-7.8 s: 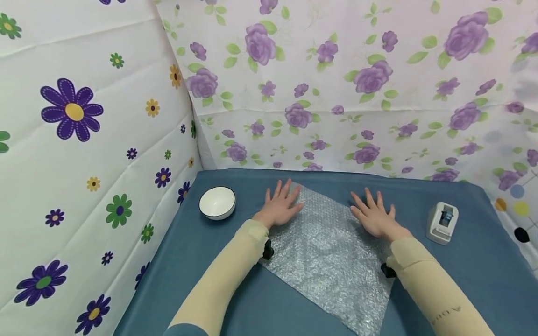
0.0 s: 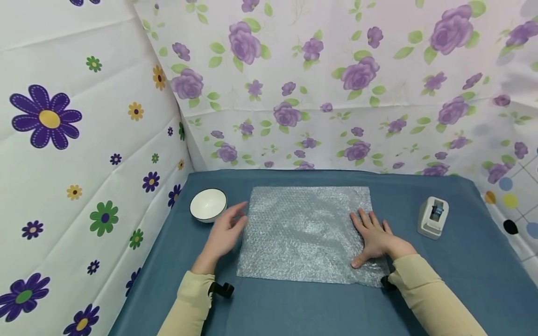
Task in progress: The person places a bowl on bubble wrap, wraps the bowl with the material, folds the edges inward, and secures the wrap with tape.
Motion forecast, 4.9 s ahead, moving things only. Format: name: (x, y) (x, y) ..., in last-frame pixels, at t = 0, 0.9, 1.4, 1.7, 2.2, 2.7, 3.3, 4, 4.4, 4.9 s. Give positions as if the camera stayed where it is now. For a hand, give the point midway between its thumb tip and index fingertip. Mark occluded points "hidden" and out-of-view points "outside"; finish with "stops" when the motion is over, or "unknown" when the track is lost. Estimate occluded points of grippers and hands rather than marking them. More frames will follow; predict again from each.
white bowl with dark rim: (208, 205) (209, 206) (208, 206) (209, 206) (208, 206) (208, 206) (209, 206) (218, 206) (230, 204) (265, 207)
left hand: (244, 208) (199, 211) (202, 212) (202, 211) (201, 211) (201, 211) (202, 211) (209, 210) (221, 209) (254, 209)

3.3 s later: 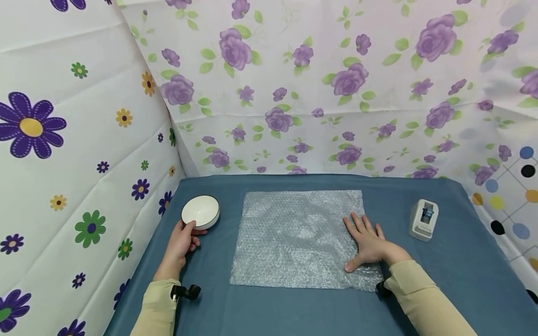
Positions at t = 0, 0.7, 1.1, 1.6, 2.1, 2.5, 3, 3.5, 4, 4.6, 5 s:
white bowl with dark rim: (201, 213) (211, 212) (222, 210) (258, 212) (298, 216) (311, 217) (309, 220) stops
left hand: (194, 218) (201, 216) (214, 215) (247, 214) (283, 215) (294, 216) (292, 217) (291, 218) (291, 219) (283, 220) (268, 213)

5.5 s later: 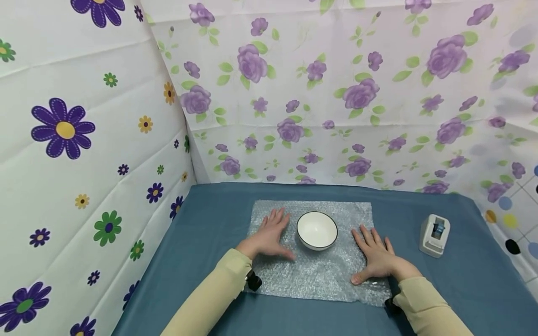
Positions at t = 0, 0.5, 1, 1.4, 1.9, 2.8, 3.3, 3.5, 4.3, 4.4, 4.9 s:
right hand: (345, 250) (346, 249) (347, 250) (351, 239) (361, 203) (363, 208) (362, 207) (363, 208) (361, 204) (361, 205) (355, 205)

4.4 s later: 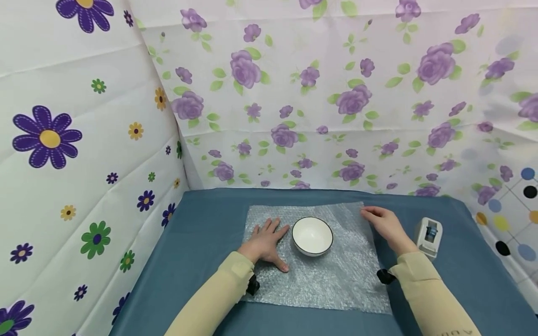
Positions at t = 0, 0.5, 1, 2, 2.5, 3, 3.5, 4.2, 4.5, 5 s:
right hand: (356, 209) (350, 209) (340, 219) (309, 237) (308, 240) (307, 241) (306, 239) (304, 239) (306, 238) (312, 231)

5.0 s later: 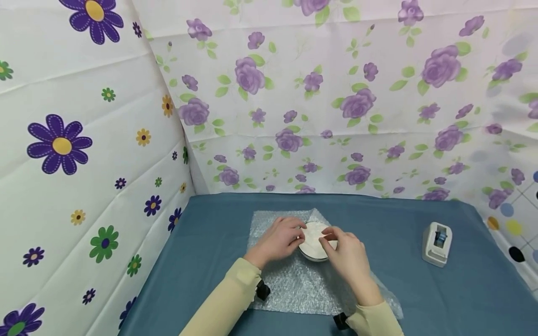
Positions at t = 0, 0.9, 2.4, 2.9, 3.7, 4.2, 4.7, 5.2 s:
left hand: (300, 239) (301, 248) (302, 256) stops
right hand: (317, 235) (342, 250) (378, 298) (371, 283) (329, 249) (323, 238) (319, 232) (314, 233)

